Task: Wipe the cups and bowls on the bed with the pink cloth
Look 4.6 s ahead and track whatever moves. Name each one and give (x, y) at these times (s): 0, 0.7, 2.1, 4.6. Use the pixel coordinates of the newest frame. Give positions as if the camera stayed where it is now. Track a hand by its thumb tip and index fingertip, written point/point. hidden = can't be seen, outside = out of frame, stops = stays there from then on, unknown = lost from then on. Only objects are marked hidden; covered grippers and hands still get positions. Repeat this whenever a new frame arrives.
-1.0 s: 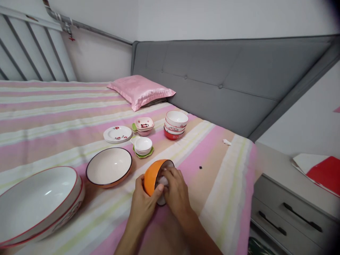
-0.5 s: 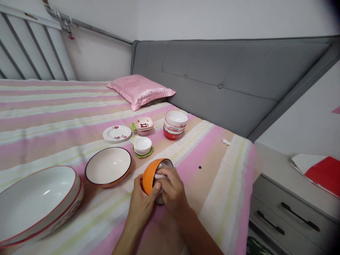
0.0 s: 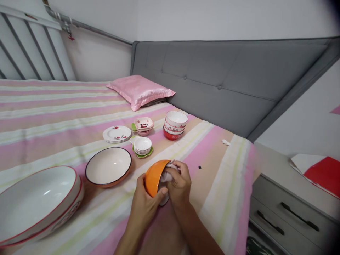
pink cloth: (167, 176) (161, 184) (157, 177) (166, 176)
left hand: (164, 185)/(149, 173) (161, 181)/(149, 174) (158, 179)/(148, 175) unknown
right hand: (173, 176)/(163, 170) (163, 184)/(159, 180) (159, 181)/(155, 166) (160, 180)/(157, 170)

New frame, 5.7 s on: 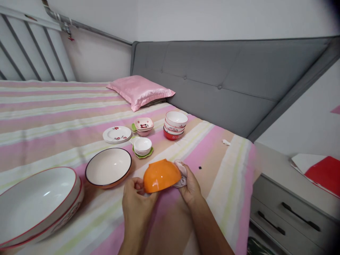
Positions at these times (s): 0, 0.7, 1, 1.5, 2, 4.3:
orange bowl with white inside: (161, 176) (160, 171) (157, 180) (152, 191) (157, 175) (146, 169)
pink cloth: (181, 176) (175, 184) (178, 187) (178, 192) (183, 172) hidden
left hand: (157, 185)/(142, 183) (158, 185)/(146, 175) (149, 177)/(141, 172) (145, 177)/(146, 172) (166, 186)/(162, 172) (159, 193)/(163, 195)
right hand: (180, 163)/(177, 162) (181, 165)/(177, 165) (178, 172)/(181, 178) (172, 176)/(176, 184) (193, 164)/(189, 165) unknown

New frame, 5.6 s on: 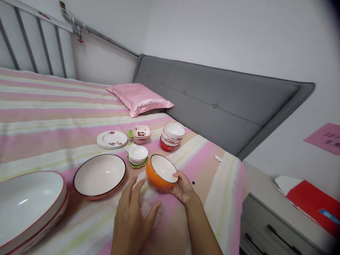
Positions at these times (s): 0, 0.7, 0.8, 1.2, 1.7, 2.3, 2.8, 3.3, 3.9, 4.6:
orange bowl with white inside: (161, 173) (160, 171) (161, 171) (161, 171) (160, 171) (161, 171) (160, 172) (161, 172) (161, 171) (169, 155)
left hand: (155, 199)/(144, 179) (154, 208)/(151, 193) (154, 208)/(151, 194) (154, 208)/(151, 194) (153, 207)/(151, 194) (151, 212)/(150, 195) (151, 210)/(150, 195) stops
right hand: (173, 175)/(164, 173) (171, 172)/(166, 174) (171, 171)/(168, 171) (172, 171)/(171, 169) (172, 172)/(170, 169) (172, 172)/(170, 170) (173, 174)/(170, 170) (173, 174)/(171, 170) (173, 173)/(171, 170) (181, 163)/(178, 162)

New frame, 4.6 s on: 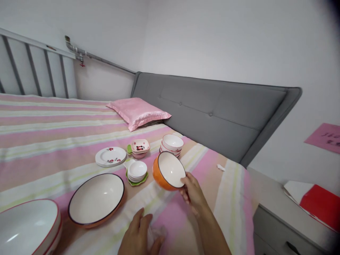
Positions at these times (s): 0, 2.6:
orange bowl with white inside: (169, 171) (173, 140)
right hand: (181, 179)/(179, 177) (183, 142)/(183, 145)

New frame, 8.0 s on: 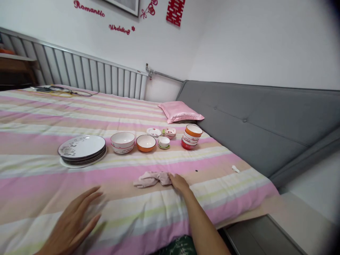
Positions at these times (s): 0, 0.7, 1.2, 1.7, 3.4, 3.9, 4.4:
orange bowl with white inside: (146, 143) (147, 141) (151, 143) (143, 150) (143, 151) (136, 149) (145, 151)
pink cloth: (154, 179) (157, 178) (182, 172) (201, 156) hidden (169, 143) (167, 170)
left hand: (99, 214)/(103, 195) (145, 143)/(146, 145) (148, 150)/(147, 147) (138, 157)/(138, 153) (140, 158)/(139, 156) (133, 155)/(133, 152) (141, 157)/(136, 155)
right hand: (169, 178)/(172, 177) (174, 176)/(174, 179) (197, 165)/(197, 167) (210, 145)/(213, 149) unknown

